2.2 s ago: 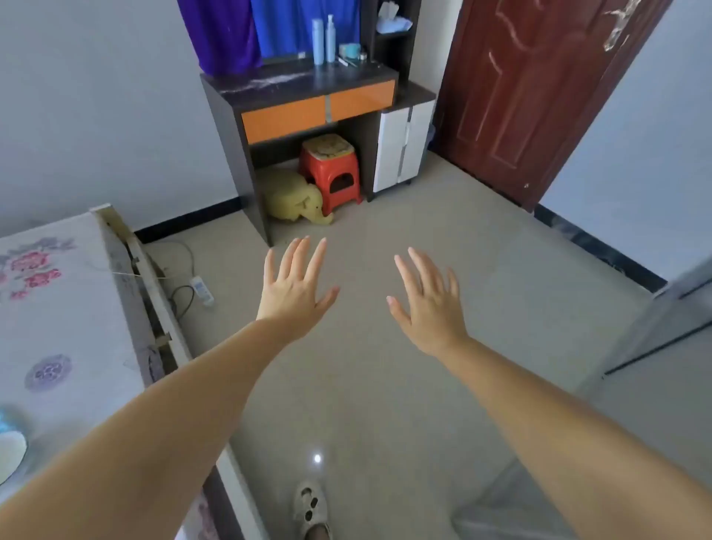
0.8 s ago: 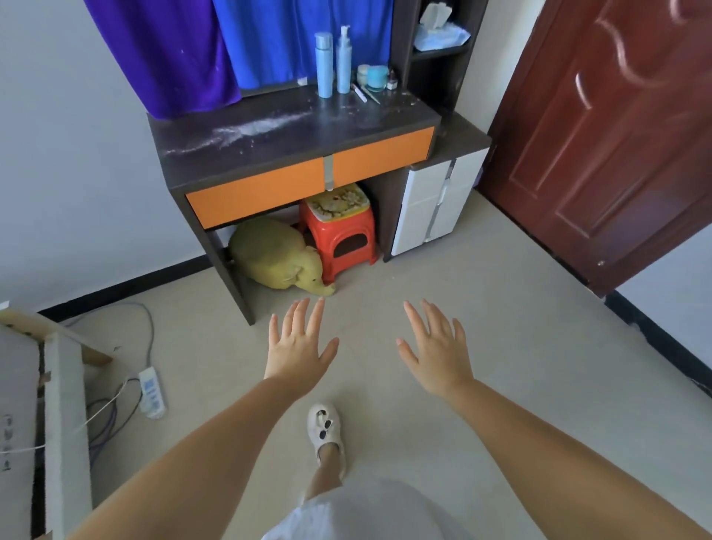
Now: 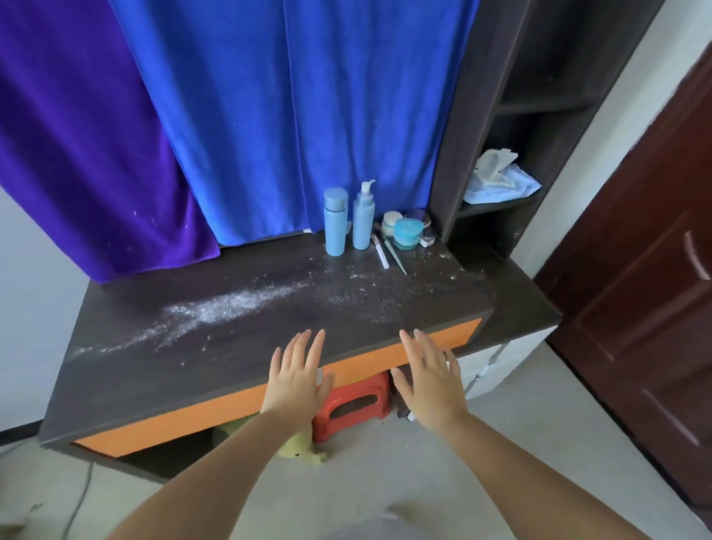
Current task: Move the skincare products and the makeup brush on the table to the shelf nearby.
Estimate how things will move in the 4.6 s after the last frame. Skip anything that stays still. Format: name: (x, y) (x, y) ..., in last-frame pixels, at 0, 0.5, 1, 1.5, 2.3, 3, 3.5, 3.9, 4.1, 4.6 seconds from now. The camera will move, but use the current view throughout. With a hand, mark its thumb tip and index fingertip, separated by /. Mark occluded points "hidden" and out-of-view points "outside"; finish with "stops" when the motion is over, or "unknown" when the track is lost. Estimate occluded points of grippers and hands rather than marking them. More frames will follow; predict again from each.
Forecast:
light blue capped bottle: (335, 222) (335, 222) (334, 221) (439, 140) (535, 31) (540, 40) (546, 36) (543, 45) stops
light blue pump bottle: (363, 218) (363, 218) (373, 213) (502, 130) (573, 39) (566, 43) (571, 38) (578, 35) stops
left hand: (332, 367)/(319, 342) (341, 241)/(318, 220) (346, 226)/(333, 219) (450, 151)/(441, 136) (559, 31)/(536, 5) (554, 51)/(534, 27) (553, 54)/(537, 31) (562, 70)/(555, 48) (516, 135)/(521, 121) (384, 253)/(378, 253)
right hand: (396, 367)/(404, 339) (362, 236)/(376, 219) (363, 224)/(372, 218) (485, 141)/(497, 125) (567, 46)/(571, 30) (553, 64)/(570, 42) (561, 63)/(575, 48) (572, 73)/(585, 56) (542, 130)/(532, 126) (406, 254)/(406, 254)

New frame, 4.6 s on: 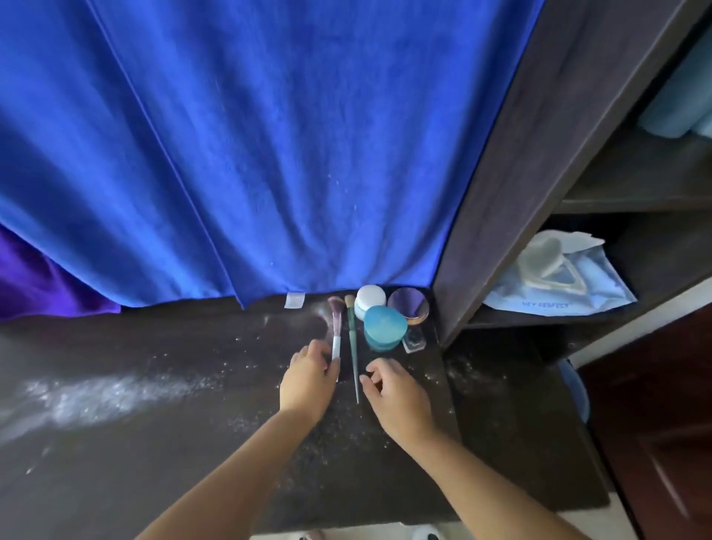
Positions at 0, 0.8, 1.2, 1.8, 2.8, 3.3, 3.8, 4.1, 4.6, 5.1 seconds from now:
white-handled makeup brush: (336, 332) (400, 249) outside (581, 142) (601, 166) stops
green-handled makeup brush: (354, 347) (439, 264) outside (611, 146) (628, 197) stops
teal cream jar: (385, 327) (385, 327) hidden hidden (388, 326) (424, 309) outside (653, 84) (669, 88) (669, 88)
small square bottle with dark cap: (414, 340) (414, 340) (414, 340) (414, 340) (414, 338) (485, 327) outside outside outside outside
left hand: (335, 356)/(328, 353) (395, 305)/(397, 315) (677, 184)/(665, 193) (586, 209)/(573, 195) (402, 341)/(372, 303) (452, 331)/(414, 271) outside (684, 105)/(633, 37) outside (372, 315)/(353, 289)
right hand: (363, 372)/(368, 365) (444, 338)/(453, 339) outside (642, 169)/(608, 162) (403, 344)/(420, 323) (472, 339)/(484, 302) outside outside outside (396, 334)/(422, 299)

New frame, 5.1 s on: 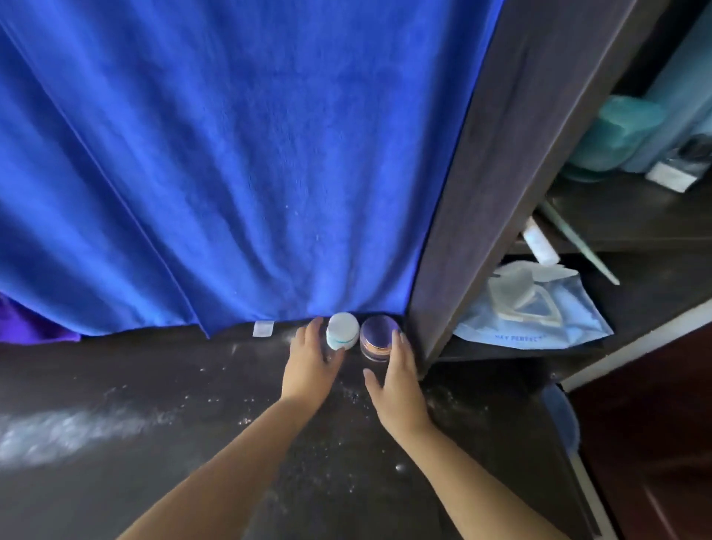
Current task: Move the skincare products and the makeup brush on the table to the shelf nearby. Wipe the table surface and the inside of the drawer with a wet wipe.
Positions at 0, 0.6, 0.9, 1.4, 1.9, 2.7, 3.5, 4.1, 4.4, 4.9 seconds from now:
small white cream jar: (342, 331) (324, 325) (457, 324) (661, 172) (627, 189) (627, 189) (627, 189) (627, 189) (627, 189) hidden
clear jar with rose-gold lid: (378, 337) (385, 361) (550, 377) outside outside outside outside outside hidden hidden
white wet wipe: hidden hidden hidden hidden hidden (517, 290) (630, 387) (388, 463) (363, 494) (330, 493)
left hand: (341, 349)/(323, 320) (342, 335)/(321, 305) (479, 359)/(455, 290) (701, 197)/(642, 147) outside (500, 279)/(487, 284) (620, 388)/(605, 347) (342, 464)/(346, 460) (248, 515)/(259, 487) (188, 503)/(187, 464)
right hand: (366, 369)/(395, 331) (363, 379)/(402, 335) (512, 435)/(594, 330) (706, 212)/outside outside (518, 290)/(516, 289) (616, 322)/(597, 328) (437, 505)/(428, 497) (369, 518)/(368, 481) (310, 506)/(302, 462)

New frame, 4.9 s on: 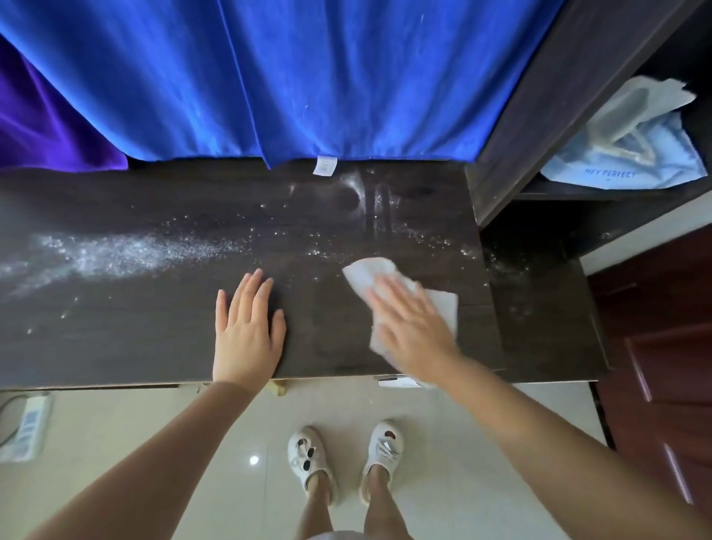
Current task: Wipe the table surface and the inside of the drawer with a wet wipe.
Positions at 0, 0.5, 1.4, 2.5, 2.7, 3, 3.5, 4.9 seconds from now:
white wet wipe: (400, 312) (336, 326) (424, 214) (438, 206) (391, 213) (443, 209) (447, 246) (340, 270)
left hand: (276, 309)/(266, 283) (272, 305)/(262, 282) (275, 307)/(263, 286) (274, 306)/(259, 282) (277, 307)/(260, 284) (276, 306)/(258, 284) (274, 310)/(257, 289) (143, 324)/(144, 294)
right hand: (383, 320)/(372, 288) (317, 343)/(308, 310) (395, 199)/(417, 177) (410, 188)/(416, 165) (366, 203)/(377, 185) (417, 195)/(425, 173) (425, 232)/(436, 208) (316, 253)/(341, 230)

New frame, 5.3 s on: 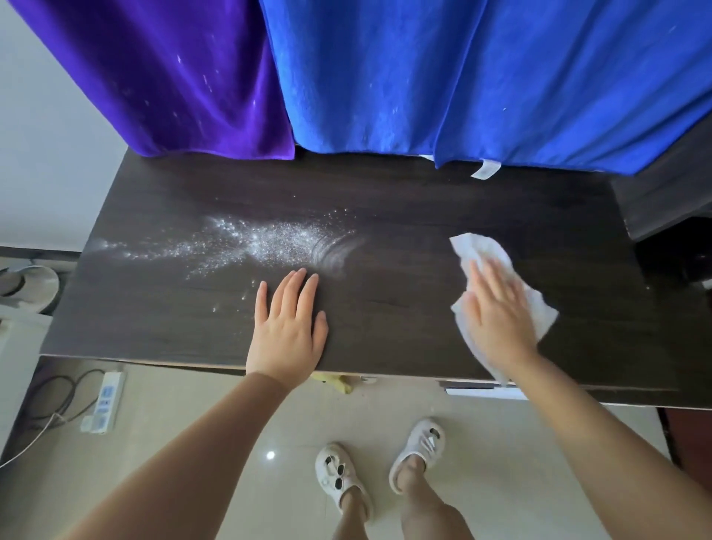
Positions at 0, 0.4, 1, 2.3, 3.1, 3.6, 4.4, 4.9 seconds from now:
white wet wipe: (500, 303) (350, 260) (357, 240) (224, 302) (193, 273) (265, 214) (125, 282) (191, 208)
left hand: (318, 311)/(308, 280) (316, 308)/(306, 275) (316, 310)/(304, 276) (124, 288)/(124, 262) (122, 284)/(120, 258) (125, 286)/(120, 262) (12, 261)/(62, 253) (13, 264)/(72, 264)
right hand: (469, 294)/(471, 264) (322, 256)/(322, 220) (327, 238)/(327, 203) (188, 300)/(203, 262) (156, 271)/(164, 235) (233, 195)/(249, 168) (88, 294)/(80, 262) (155, 201)/(165, 173)

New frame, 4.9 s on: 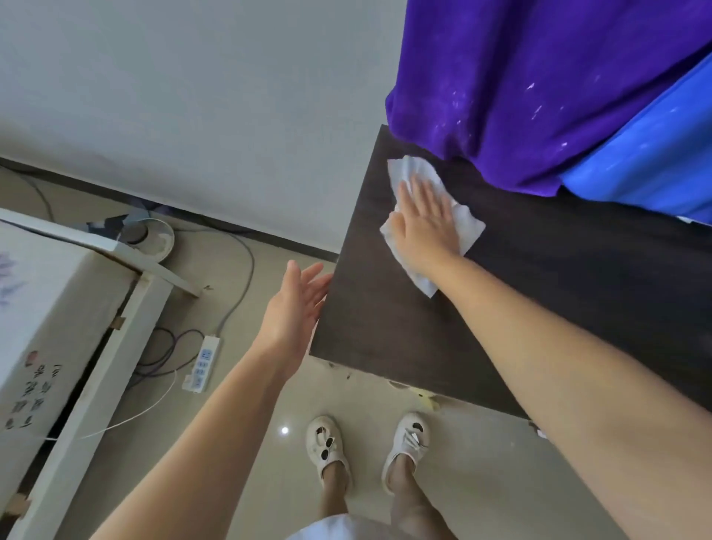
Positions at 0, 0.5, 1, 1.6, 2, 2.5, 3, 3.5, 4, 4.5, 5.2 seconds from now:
white wet wipe: (428, 225) (556, 326) (497, 334) (630, 377) outside outside (600, 317) outside outside outside outside
left hand: (296, 261)/(323, 265) (387, 289)/(382, 265) (387, 292)/(380, 268) (527, 345)/(513, 320) (532, 345)/(511, 315) (538, 348)/(509, 317) (533, 347)/(508, 315) (536, 349)/(514, 317) (689, 426)/(682, 386) outside outside
right hand: (399, 213)/(405, 183) (533, 304)/(541, 275) (473, 323)/(469, 281) (611, 366)/(604, 326) outside outside (582, 311)/(571, 276) outside outside outside outside

